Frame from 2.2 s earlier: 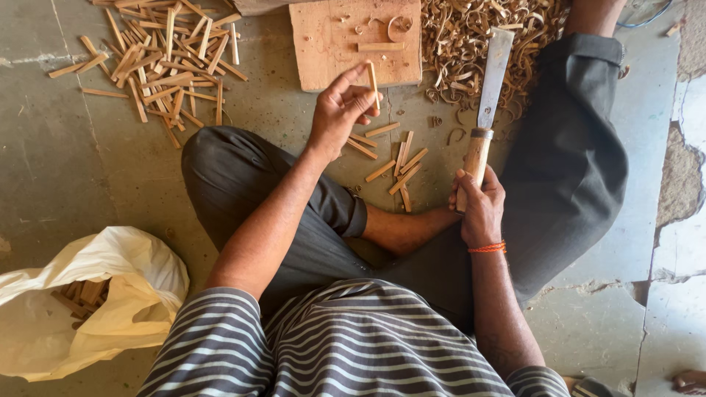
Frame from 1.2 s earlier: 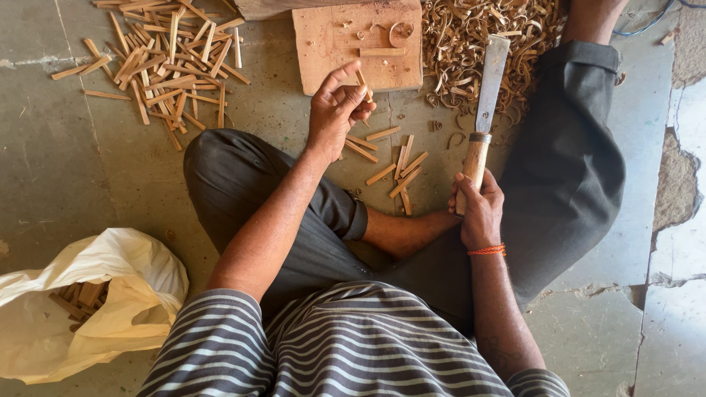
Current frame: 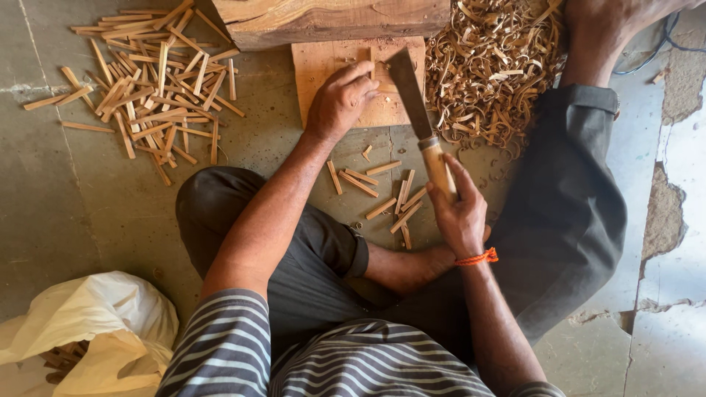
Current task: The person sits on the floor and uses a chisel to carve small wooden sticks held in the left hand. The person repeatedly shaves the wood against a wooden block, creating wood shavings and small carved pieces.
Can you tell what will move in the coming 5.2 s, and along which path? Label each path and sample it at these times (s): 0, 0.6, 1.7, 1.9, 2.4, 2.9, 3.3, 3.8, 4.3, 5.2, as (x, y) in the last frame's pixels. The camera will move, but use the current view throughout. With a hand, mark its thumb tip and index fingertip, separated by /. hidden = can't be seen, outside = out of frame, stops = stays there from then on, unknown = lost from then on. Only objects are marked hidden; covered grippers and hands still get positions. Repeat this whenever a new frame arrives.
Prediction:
wooden-handled chisel: (426, 138) (410, 165) (390, 123) (416, 131) (414, 157) (402, 149) (401, 125) (409, 159) (396, 153) (428, 147)
small wooden stick: (373, 62) (375, 63) (372, 54) (380, 59) (376, 53) (377, 52) (381, 49) (379, 57) stops
left hand: (378, 92)/(375, 84) (373, 85)/(374, 64) (374, 82)/(381, 73) (375, 78)/(374, 63) (380, 82)/(379, 68) (371, 79)/(382, 76) (381, 80)/(383, 59) (381, 84)/(380, 68) (377, 81)/(380, 79) (387, 90)/(384, 67)
right hand: (429, 183)/(450, 153) (417, 214)/(426, 186) (392, 169)/(405, 144) (423, 176)/(423, 153) (422, 208)/(431, 180) (405, 199)/(417, 172) (407, 169)/(411, 146) (417, 207)/(423, 180) (399, 198)/(410, 171) (423, 199)/(436, 172)

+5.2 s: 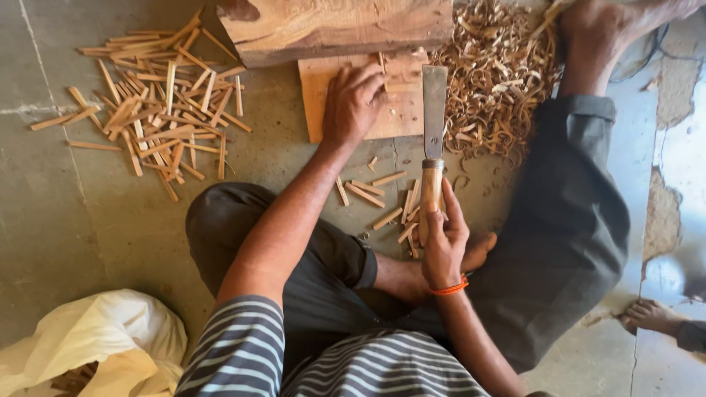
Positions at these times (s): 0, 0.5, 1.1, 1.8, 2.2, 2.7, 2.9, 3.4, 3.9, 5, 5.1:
wooden-handled chisel: (434, 158) (416, 169) (399, 135) (441, 155) (426, 175) (413, 176) (406, 166) (401, 145) (417, 199) (591, 355) (584, 344)
small wooden stick: (383, 68) (381, 67) (382, 58) (383, 67) (387, 66) (380, 66) (382, 67) (386, 69) hidden (156, 191) (156, 191)
left hand: (389, 100)/(386, 79) (384, 95)/(386, 80) (380, 93)/(387, 81) (386, 100)/(389, 79) (382, 98)/(391, 80) (379, 94)/(388, 87) (381, 96)/(384, 92) (376, 95)/(381, 72) (354, 78)/(355, 66) (397, 193)/(402, 192) (438, 211)/(435, 206)
right hand: (431, 210)/(442, 182) (424, 218)/(431, 190) (402, 181)/(415, 153) (440, 204)/(449, 179) (433, 221)/(441, 195) (420, 222)/(428, 196) (412, 214)/(421, 186) (410, 190)/(411, 166) (418, 240)/(417, 219) (535, 327)/(551, 326) (530, 321)/(546, 319)

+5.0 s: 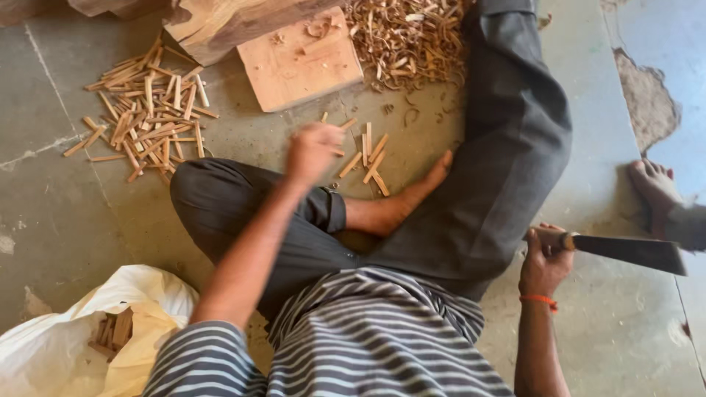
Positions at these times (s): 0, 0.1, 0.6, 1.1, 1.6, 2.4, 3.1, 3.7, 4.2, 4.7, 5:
wooden-handled chisel: (601, 246) (589, 237) (593, 181) (548, 127) (554, 118) (478, 127) (343, 123) (316, 99) (353, 111) (351, 121) (345, 121)
small wooden stick: hidden hidden (353, 118) (292, 11) hidden hidden (288, 56) (285, 51) (291, 54) stops
left hand: (331, 139)/(337, 137) (369, 141)/(366, 137) (352, 117)/(351, 107) (307, 35)/(303, 26) (310, 40)/(310, 33) (386, 17)/outside (299, 77)/(291, 55) (295, 75)/(299, 67) (299, 75)/(301, 61) (308, 79)/(289, 50) (302, 77)/(291, 57)
right hand: (532, 236)/(550, 230) (525, 232)/(542, 224) (550, 217)/(561, 207) (515, 177)/(522, 177) (522, 170)/(531, 169) (467, 181)/(486, 161) (361, 158)/(367, 134) (329, 134)/(335, 112) (365, 150)/(372, 127) (365, 159)/(372, 133) (361, 159)/(367, 133)

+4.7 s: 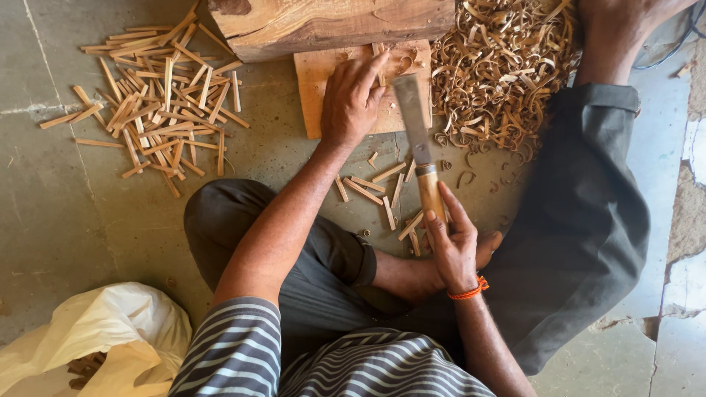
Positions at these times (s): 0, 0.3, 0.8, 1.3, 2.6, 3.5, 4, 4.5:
wooden-handled chisel: (425, 164) (420, 165) (403, 126) (402, 133) (407, 143) (436, 172) (440, 170) (420, 170)
small wooden stick: (378, 61) (380, 55) (379, 47) (388, 50) (384, 46) (384, 78) (386, 67) (389, 60)
left hand: (386, 89)/(383, 53) (379, 83)/(382, 62) (379, 87)/(390, 82) (381, 87)/(391, 76) (383, 79)/(394, 78) (376, 55)/(377, 41) (394, 99)/(398, 86) (390, 93)/(394, 70)
right hand: (428, 215)/(442, 185) (426, 217)/(439, 186) (407, 185)/(418, 155) (405, 177)/(415, 148) (410, 190)/(424, 161) (435, 219)/(448, 191) (437, 218)/(452, 190) (422, 219)/(436, 191)

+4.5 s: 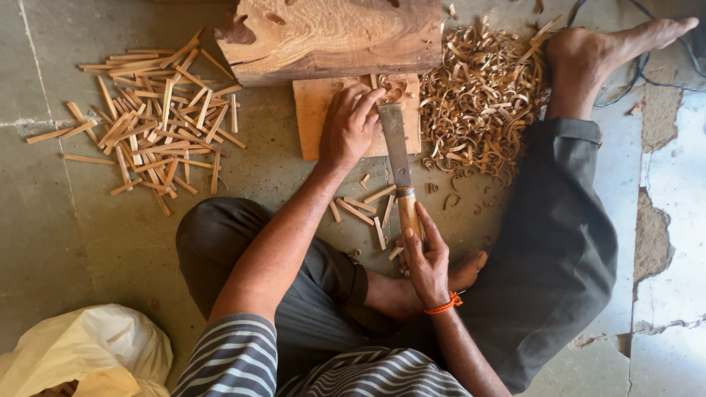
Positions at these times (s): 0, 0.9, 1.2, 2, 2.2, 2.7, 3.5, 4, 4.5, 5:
wooden-handled chisel: (404, 187) (393, 156) (437, 170) (399, 150) (404, 171) (396, 152) (410, 188) (420, 196) (434, 190) (429, 195)
small wooden stick: (374, 86) (377, 84) (375, 79) (376, 76) (378, 83) (380, 75) (327, 115) (249, 109) (169, 103) (169, 103)
small wooden stick: (379, 194) (379, 194) (379, 194) (379, 194) (379, 194) (379, 194) (379, 194) (379, 194) (387, 186) (365, 178)
left hand: (375, 116)/(379, 95) (375, 115)/(386, 107) (376, 115)/(380, 106) (374, 109)/(385, 101) (372, 105)/(387, 102) (371, 102)/(379, 95) (292, 139)/(296, 123) (173, 173)/(146, 156) (378, 189)/(377, 187) (360, 181)/(359, 171)
right hand: (408, 234)/(419, 207) (397, 196)/(407, 169) (436, 221)/(443, 195) (404, 202)/(415, 175) (404, 205)/(415, 178) (400, 196)/(410, 171) (409, 229)/(418, 202) (421, 228)/(429, 204) (449, 225)/(446, 208) (444, 230)/(442, 213)

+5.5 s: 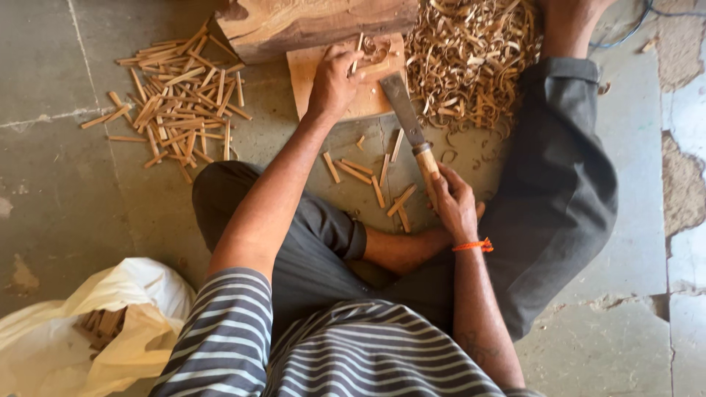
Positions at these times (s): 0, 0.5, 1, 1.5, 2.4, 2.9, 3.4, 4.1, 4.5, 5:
wooden-handled chisel: (419, 144) (432, 118) (376, 115) (425, 145) (422, 145) (393, 149) (388, 152) (422, 127) (391, 153) (376, 129)
small wooden stick: (357, 53) (348, 70) (294, 102) (342, 82) (355, 74) (355, 68) (356, 72) (352, 66) (358, 70) (351, 66)
left hand: (362, 74)/(362, 55) (356, 92)/(353, 81) (287, 117)/(280, 107) (352, 110)/(349, 87) (366, 102)/(361, 82) (364, 93)/(360, 77) (361, 91)/(362, 85) (367, 97)/(361, 75) (361, 91)/(361, 80) (356, 90)/(361, 87)
right hand: (435, 175)/(435, 163) (437, 163)/(452, 144) (382, 149)/(395, 129) (428, 182)/(436, 168) (422, 187)/(434, 167) (405, 190)/(411, 166) (397, 192)/(406, 171) (426, 176)/(436, 155) (402, 193)/(411, 170) (383, 168)/(394, 146)

